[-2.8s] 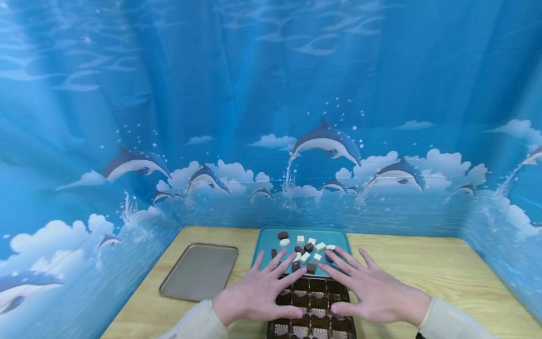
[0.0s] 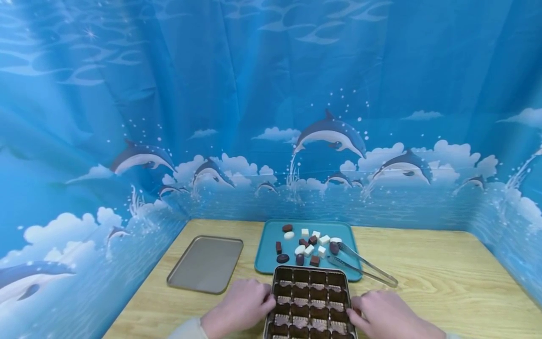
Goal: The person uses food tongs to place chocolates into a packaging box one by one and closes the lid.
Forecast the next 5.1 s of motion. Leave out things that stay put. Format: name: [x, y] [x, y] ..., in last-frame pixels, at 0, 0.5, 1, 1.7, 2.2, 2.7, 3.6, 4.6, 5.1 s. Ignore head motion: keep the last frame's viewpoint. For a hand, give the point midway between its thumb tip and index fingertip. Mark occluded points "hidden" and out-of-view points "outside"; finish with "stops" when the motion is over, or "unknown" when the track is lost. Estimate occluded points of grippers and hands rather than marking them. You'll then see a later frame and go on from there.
square tin box with brown divider insert: [310, 304] [298, 304] [291, 303] [282, 302] stops
left hand: [267, 302] [258, 299] [252, 299] [245, 298] stops
right hand: [353, 320] [343, 318] [333, 312] [324, 312] [324, 312] [343, 295] [365, 268] [363, 268] [361, 264]

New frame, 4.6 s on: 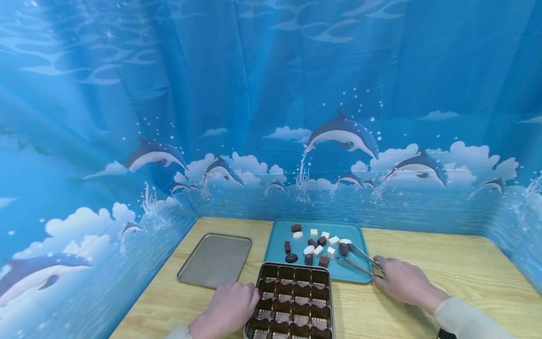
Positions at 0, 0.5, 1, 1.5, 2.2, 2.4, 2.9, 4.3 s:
metal food tongs: [368, 265] [366, 262] [365, 258] [366, 257] [366, 257] [365, 259] [349, 270] [349, 262]
dark round chocolate: [344, 250] [344, 250] [343, 247] [344, 249] [344, 249] [342, 253] [323, 265] [318, 284]
right hand: [373, 270] [371, 266] [368, 265] [370, 264] [374, 267] [374, 269] [357, 274] [356, 268]

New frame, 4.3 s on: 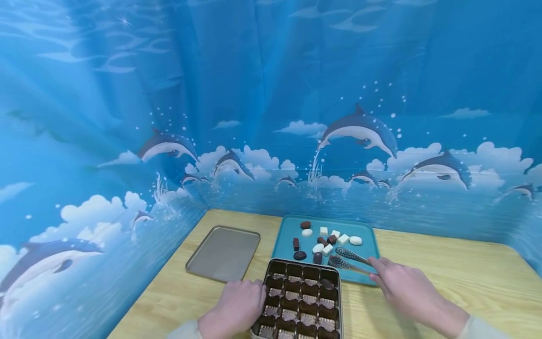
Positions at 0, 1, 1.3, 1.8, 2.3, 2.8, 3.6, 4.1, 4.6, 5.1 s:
metal food tongs: [361, 265] [358, 266] [357, 266] [357, 267] [357, 263] [355, 258] [336, 276] [334, 276] [335, 269] [346, 256]
brown square chocolate: [333, 260] [333, 260] [333, 260] [333, 260] [333, 256] [329, 250] [309, 271] [309, 272] [312, 281] [312, 281]
right hand: [367, 270] [362, 270] [362, 272] [362, 272] [363, 268] [365, 262] [345, 279] [344, 279] [345, 270] [352, 260]

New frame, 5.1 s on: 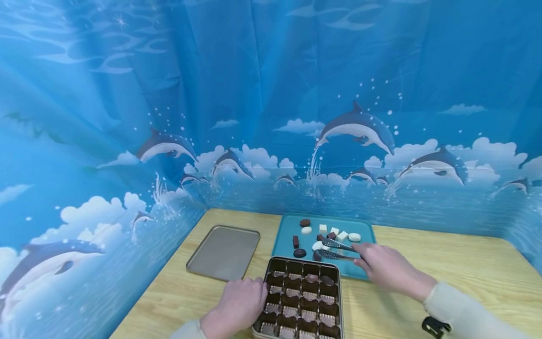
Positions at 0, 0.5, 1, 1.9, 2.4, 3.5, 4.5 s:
metal food tongs: [346, 252] [344, 258] [342, 259] [342, 254] [344, 252] [321, 260] [314, 268]
dark rounded chocolate: [317, 255] [317, 255] [317, 255] [321, 253] [324, 251] [299, 259] [295, 272]
right hand: [351, 256] [348, 261] [343, 265] [346, 261] [348, 255] [325, 262] [320, 266]

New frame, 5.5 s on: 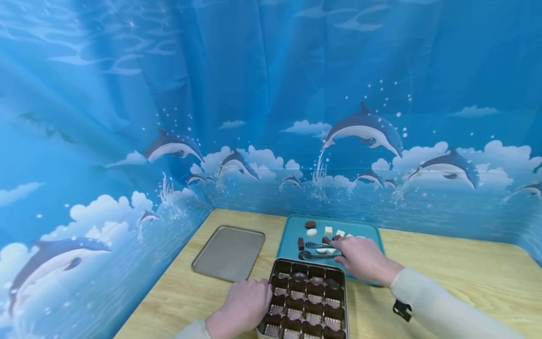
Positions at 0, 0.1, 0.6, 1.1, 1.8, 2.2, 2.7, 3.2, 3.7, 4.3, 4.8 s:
metal food tongs: [328, 250] [327, 251] [324, 252] [324, 253] [324, 247] [322, 250] [310, 264] [308, 266] [315, 260] [343, 255] [365, 255]
dark oval chocolate: [304, 255] [304, 255] [304, 255] [305, 255] [303, 249] [297, 251] [285, 266] [283, 269] [283, 276] stops
right hand: [331, 253] [331, 254] [329, 257] [329, 258] [328, 249] [325, 251] [315, 264] [311, 269] [320, 262] [349, 258] [369, 260]

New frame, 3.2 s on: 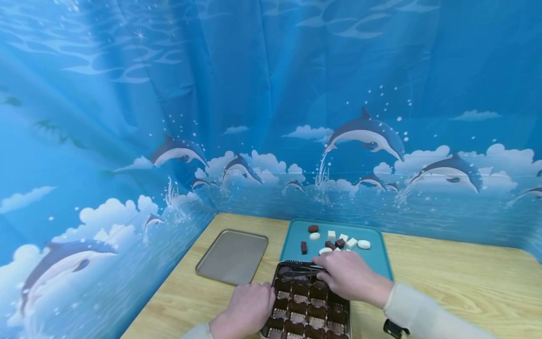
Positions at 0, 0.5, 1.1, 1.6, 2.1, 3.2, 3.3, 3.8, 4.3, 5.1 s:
metal food tongs: [310, 269] [317, 263] [345, 258] [368, 258] [373, 262] [373, 264] [374, 264] [375, 263] [375, 276] [365, 297]
white cube chocolate: hidden hidden hidden [350, 253] [350, 253] [349, 256] [350, 256] [350, 253] [346, 266] [337, 303]
right hand: [314, 272] [322, 265] [351, 261] [371, 263] [379, 267] [376, 268] [376, 268] [380, 269] [381, 280] [375, 303]

